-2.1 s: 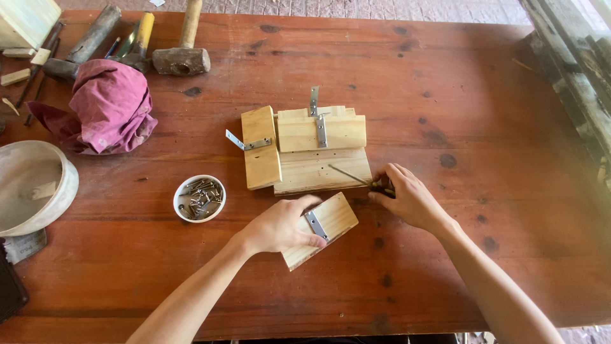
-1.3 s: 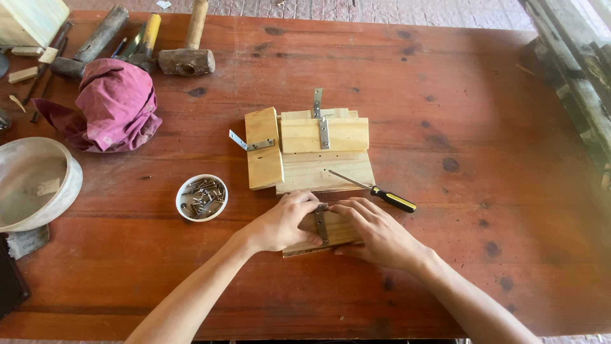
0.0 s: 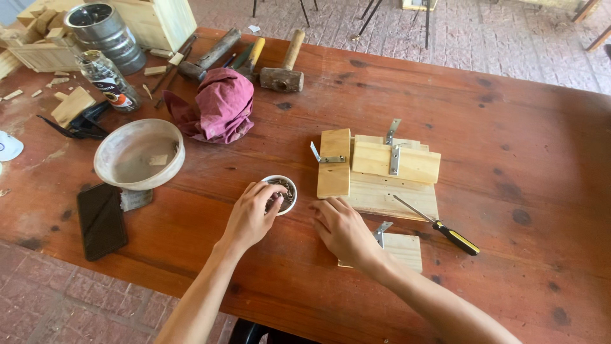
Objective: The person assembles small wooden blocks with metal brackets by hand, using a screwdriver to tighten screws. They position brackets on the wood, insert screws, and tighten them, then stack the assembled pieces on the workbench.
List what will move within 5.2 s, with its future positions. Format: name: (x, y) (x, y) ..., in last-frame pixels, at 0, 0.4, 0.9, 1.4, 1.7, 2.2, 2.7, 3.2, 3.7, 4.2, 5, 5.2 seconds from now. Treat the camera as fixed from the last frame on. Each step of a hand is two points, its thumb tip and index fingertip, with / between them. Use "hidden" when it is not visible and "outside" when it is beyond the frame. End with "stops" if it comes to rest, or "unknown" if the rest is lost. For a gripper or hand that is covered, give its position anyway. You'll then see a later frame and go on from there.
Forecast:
black and yellow screwdriver: (439, 226) (439, 226) (439, 226) (439, 226) (439, 226) (439, 226) (439, 226) (438, 225) (456, 220) (411, 215) stops
small metal screw: hidden hidden (317, 207) (382, 236) (381, 233) (380, 231) (378, 234) (382, 239) stops
left hand: (281, 199)/(286, 191) (281, 195)/(282, 191) (317, 210)/(316, 210) (377, 242)/(376, 237) (374, 228)/(371, 224) (372, 237)/(378, 229) (373, 239)/(376, 230) (379, 246)/(380, 236) (377, 242)/(376, 239) stops
right hand: (312, 224)/(311, 207) (299, 205)/(295, 192) (321, 219)/(320, 207) (389, 240)/(384, 234) (385, 240)/(383, 236) (382, 242)/(381, 240) (380, 242)/(391, 241) (447, 240)/(454, 223) (479, 229)/(483, 207) (420, 204)/(419, 192) (417, 204)/(416, 191) (409, 209)/(412, 192)

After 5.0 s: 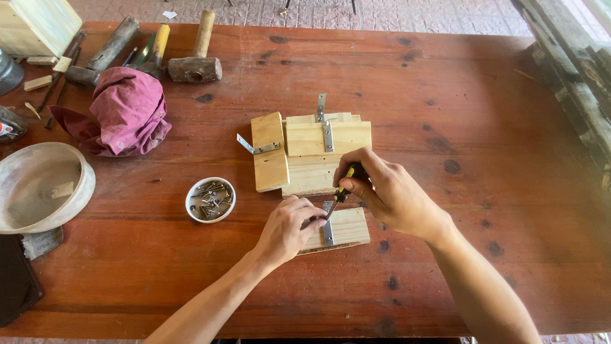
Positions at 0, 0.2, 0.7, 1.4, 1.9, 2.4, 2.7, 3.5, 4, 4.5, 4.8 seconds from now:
left hand: (322, 222)/(323, 218) (322, 223)/(323, 218) (307, 192)/(310, 185) (342, 169)/(341, 163) (356, 177)/(355, 164) (345, 167)/(349, 159) (357, 177)/(365, 168) (343, 171)/(359, 179) (347, 171)/(343, 169) (345, 167)/(363, 171) (356, 182)/(353, 168)
right hand: (342, 182)/(340, 168) (335, 189)/(336, 169) (330, 203)/(337, 194) (316, 210)/(338, 195) (317, 205)/(339, 190) (314, 206)/(335, 189) (315, 209)/(331, 194) (329, 216)/(342, 209) (314, 205)/(336, 192) (311, 212)/(333, 200) (309, 204)/(334, 193)

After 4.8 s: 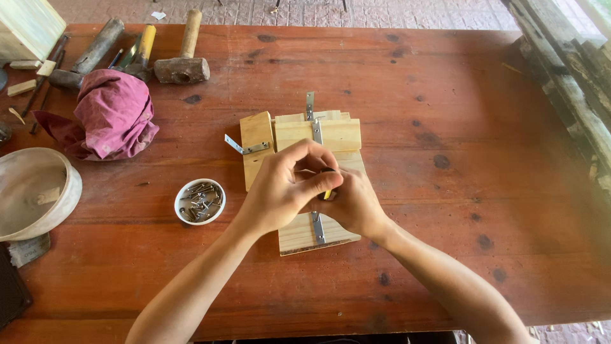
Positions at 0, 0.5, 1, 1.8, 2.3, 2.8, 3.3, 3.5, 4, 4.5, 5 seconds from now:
black and yellow screwdriver: (327, 192) (318, 187) (320, 182) (318, 189) (324, 192) (336, 193) (348, 194) (350, 185) (352, 205) (354, 208) (353, 212)
pale wooden block with metal bracket: (319, 232) (319, 232) (319, 232) (319, 232) (319, 232) (320, 230) (314, 202) (308, 183) (301, 185) stops
small metal screw: hidden (314, 219) (315, 220) (315, 221) (317, 222) (319, 223) (312, 195) (303, 177) hidden hidden hidden
left hand: (340, 179)/(337, 165) (323, 155)/(346, 164) (325, 160)/(337, 156) (315, 168)/(327, 163) (327, 169)/(347, 175) (309, 266)/(297, 205) (307, 227)/(300, 192) (300, 210)/(292, 169) (297, 195)/(286, 180) (298, 193)/(293, 192) (298, 199)/(291, 192)
right hand: (296, 203)/(322, 191) (304, 204)/(328, 196) (308, 192)/(330, 182) (305, 205)/(322, 203) (310, 206)/(333, 189) (330, 205)/(330, 186) (354, 205)/(350, 180) (368, 200)/(367, 185) (371, 219)/(364, 200) (373, 225)/(366, 205) (362, 232)/(367, 211)

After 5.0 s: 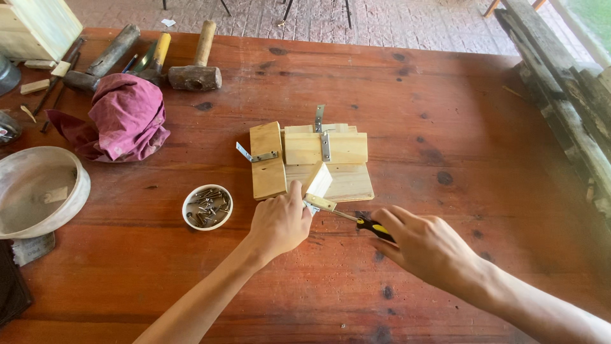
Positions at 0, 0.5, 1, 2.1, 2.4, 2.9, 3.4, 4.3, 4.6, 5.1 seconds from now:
black and yellow screwdriver: (361, 223) (355, 220) (351, 220) (361, 210) (363, 213) (368, 224) (369, 231) (361, 221) (363, 217) (369, 225)
right hand: (369, 242)/(375, 223) (368, 233)/(380, 230) (361, 233)/(377, 239) (369, 220)/(381, 216) (367, 222)/(373, 234) (361, 232)/(371, 233) (360, 235)/(374, 253) (367, 232)/(373, 225) (363, 223)/(378, 232) (363, 223)/(365, 244)

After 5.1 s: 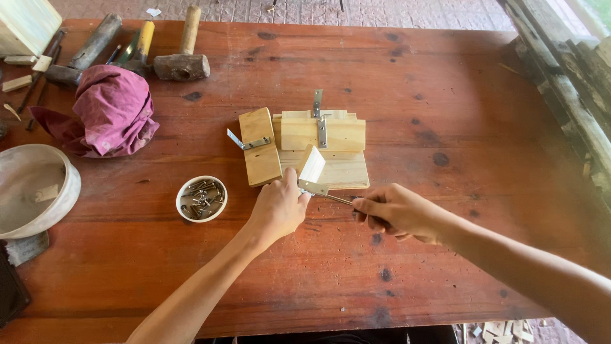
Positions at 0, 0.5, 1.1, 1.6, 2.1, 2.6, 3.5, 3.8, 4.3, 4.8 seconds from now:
black and yellow screwdriver: (355, 204) (346, 196) (346, 200) (341, 206) (358, 199) (375, 204) (430, 214) (430, 214) (412, 216) (416, 209)
pale wooden block with metal bracket: (306, 180) (304, 183) (308, 182) (306, 179) (309, 190) (305, 204) (347, 228) (369, 225) (440, 217) (439, 203)
left hand: (306, 198)/(294, 185) (306, 198)/(293, 186) (308, 198)/(295, 187) (308, 198)/(296, 186) (307, 199)/(296, 188) (306, 205)/(297, 204) (347, 236)/(348, 210) (370, 240)/(362, 204) (364, 223)/(366, 205) (381, 221)/(365, 216)
right hand: (358, 207)/(360, 227) (365, 203)/(362, 196) (350, 205)/(353, 222) (355, 217)/(368, 216) (358, 201)/(364, 217) (372, 217)/(372, 201) (351, 286)/(357, 216) (354, 277)/(363, 211) (422, 256)/(438, 207) (424, 247)/(441, 194)

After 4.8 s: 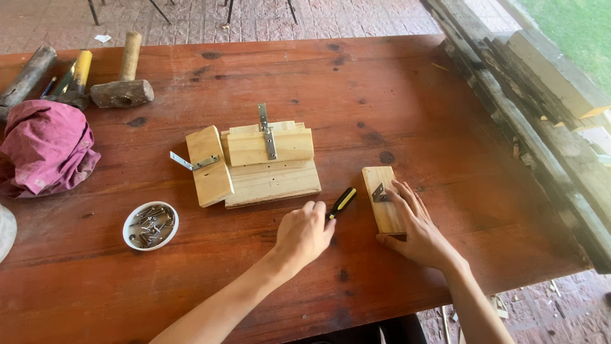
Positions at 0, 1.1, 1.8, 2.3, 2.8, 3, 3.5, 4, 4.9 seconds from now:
yellowish wooden block with metal bracket: (270, 146) (270, 146) (277, 166) (283, 203) (283, 205) (284, 205) (303, 220) (333, 191) (344, 194)
wooden block with upright metal bracket: (263, 127) (263, 127) (266, 147) (269, 180) stops
wide wooden board with drilled holes: (271, 176) (262, 175) (266, 194) (274, 233) stops
left hand: (335, 224)/(321, 221) (243, 225)/(233, 215) (253, 250)/(243, 237) (253, 288)/(246, 274) (259, 237)/(251, 179) (259, 234)/(256, 180) (276, 247)/(267, 201) (263, 228)/(260, 207) (293, 248)/(289, 237)
right hand: (377, 243)/(385, 191) (314, 213)/(320, 192) (316, 246)/(323, 207) (329, 286)/(335, 246) (308, 229)/(299, 178) (303, 220)/(294, 183) (314, 241)/(311, 203) (315, 208)/(354, 200) (334, 209)/(362, 199)

